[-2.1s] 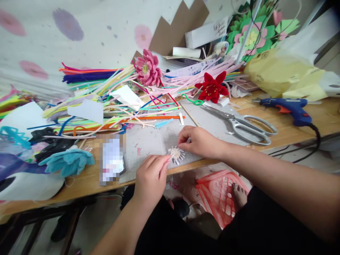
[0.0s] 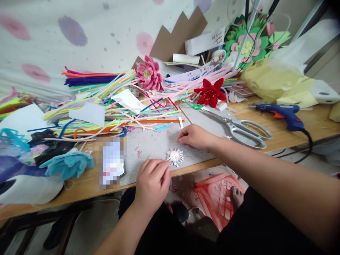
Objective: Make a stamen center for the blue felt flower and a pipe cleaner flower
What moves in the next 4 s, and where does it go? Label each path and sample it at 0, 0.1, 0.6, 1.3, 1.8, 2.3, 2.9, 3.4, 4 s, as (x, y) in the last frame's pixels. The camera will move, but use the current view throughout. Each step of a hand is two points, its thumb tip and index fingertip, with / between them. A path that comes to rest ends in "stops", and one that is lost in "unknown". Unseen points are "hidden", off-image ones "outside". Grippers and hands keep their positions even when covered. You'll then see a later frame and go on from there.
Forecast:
white spiky stamen cluster: (175, 157) (175, 157) (175, 157) (176, 158) (185, 169) (185, 170) (185, 178) (183, 191) (187, 198)
left hand: (165, 168)/(171, 164) (159, 165)/(164, 162) (165, 155)/(172, 151) (171, 159)/(167, 159) (182, 170)/(175, 169) (179, 166)/(171, 165) (178, 174)/(170, 169) (177, 185)/(169, 179) (181, 188)/(174, 182)
right hand: (181, 141)/(178, 143) (185, 138)/(180, 140) (200, 149)/(195, 150) (198, 156)/(189, 153) (190, 158)/(191, 148) (191, 162)/(191, 149) (199, 147)/(199, 137) (209, 168)/(209, 174) (192, 192)/(193, 188)

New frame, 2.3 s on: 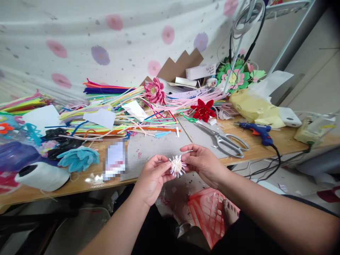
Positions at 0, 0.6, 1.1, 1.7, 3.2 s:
white spiky stamen cluster: (177, 166) (176, 171) (174, 180) (176, 185) (99, 205)
blue felt flower: (79, 159) (79, 159) (79, 159) (79, 159) (72, 164)
left hand: (172, 162)/(167, 162) (171, 167)/(165, 165) (169, 175)/(164, 171) (173, 178)/(168, 174) (93, 199)/(91, 198)
right hand: (181, 158)/(183, 150) (187, 147)/(189, 142) (193, 162)/(194, 169) (180, 179)/(181, 178) (71, 172)/(66, 154)

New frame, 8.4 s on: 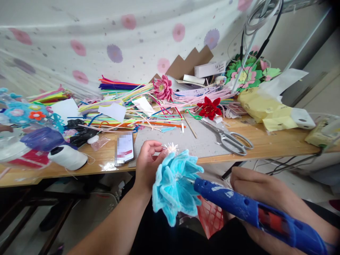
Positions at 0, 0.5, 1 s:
right hand: (233, 206)/(246, 222) (229, 195)/(244, 213) (232, 202)/(235, 211)

